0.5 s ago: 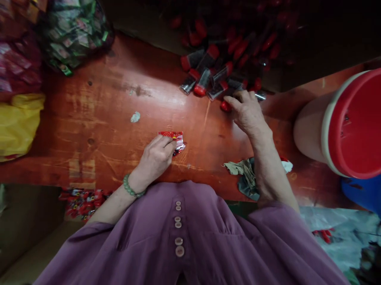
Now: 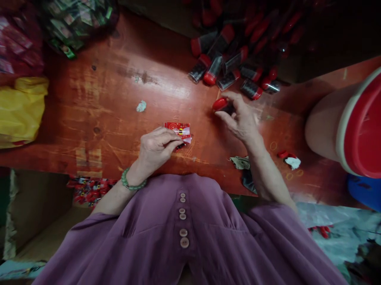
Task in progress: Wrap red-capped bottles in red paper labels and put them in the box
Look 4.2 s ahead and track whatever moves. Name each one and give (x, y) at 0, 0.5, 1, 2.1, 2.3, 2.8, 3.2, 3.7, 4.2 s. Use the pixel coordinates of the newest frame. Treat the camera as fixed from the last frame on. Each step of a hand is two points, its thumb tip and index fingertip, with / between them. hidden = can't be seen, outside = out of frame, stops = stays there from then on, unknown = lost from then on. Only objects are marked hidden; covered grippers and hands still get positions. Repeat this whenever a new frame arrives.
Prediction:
red-capped bottle with dark contents: (224, 105) (197, 147) (193, 156) (197, 151) (199, 148) (191, 153) (189, 149) (191, 144) (191, 143)
red label sleeve with barcode: (181, 139) (179, 145) (180, 150) (180, 143) (184, 140) (181, 140) (179, 137) (180, 127) (182, 128)
left hand: (183, 140)/(183, 141) (182, 149)/(179, 149) (183, 153)/(183, 153) (191, 152)/(188, 148) (193, 150)/(189, 148) (188, 152)/(185, 151) (188, 149)/(185, 146) (188, 142)/(188, 145) (192, 143)/(188, 140)
right hand: (215, 114)/(218, 99) (193, 156)/(189, 138) (194, 161)/(184, 151) (190, 158)/(186, 144) (189, 154)/(189, 141) (193, 159)/(189, 143) (192, 157)/(188, 139) (192, 152)/(190, 133) (189, 154)/(191, 131)

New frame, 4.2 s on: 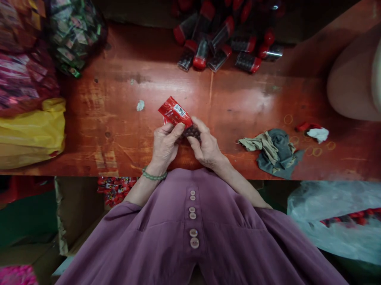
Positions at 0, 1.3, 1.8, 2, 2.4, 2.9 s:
red-capped bottle with dark contents: (188, 127) (174, 133) hidden hidden hidden hidden
red label sleeve with barcode: (176, 113) (165, 128) hidden hidden hidden hidden
grey and beige rag: (274, 151) (274, 151) (274, 151) (285, 151) (270, 147) (271, 149)
left hand: (185, 124)/(185, 126) (179, 131)/(180, 130) unknown
right hand: (189, 139)/(186, 117) (180, 142)/(179, 124) (166, 177)/(163, 162) (240, 143)/(241, 133) (267, 149)/(265, 141) (268, 146)/(271, 151)

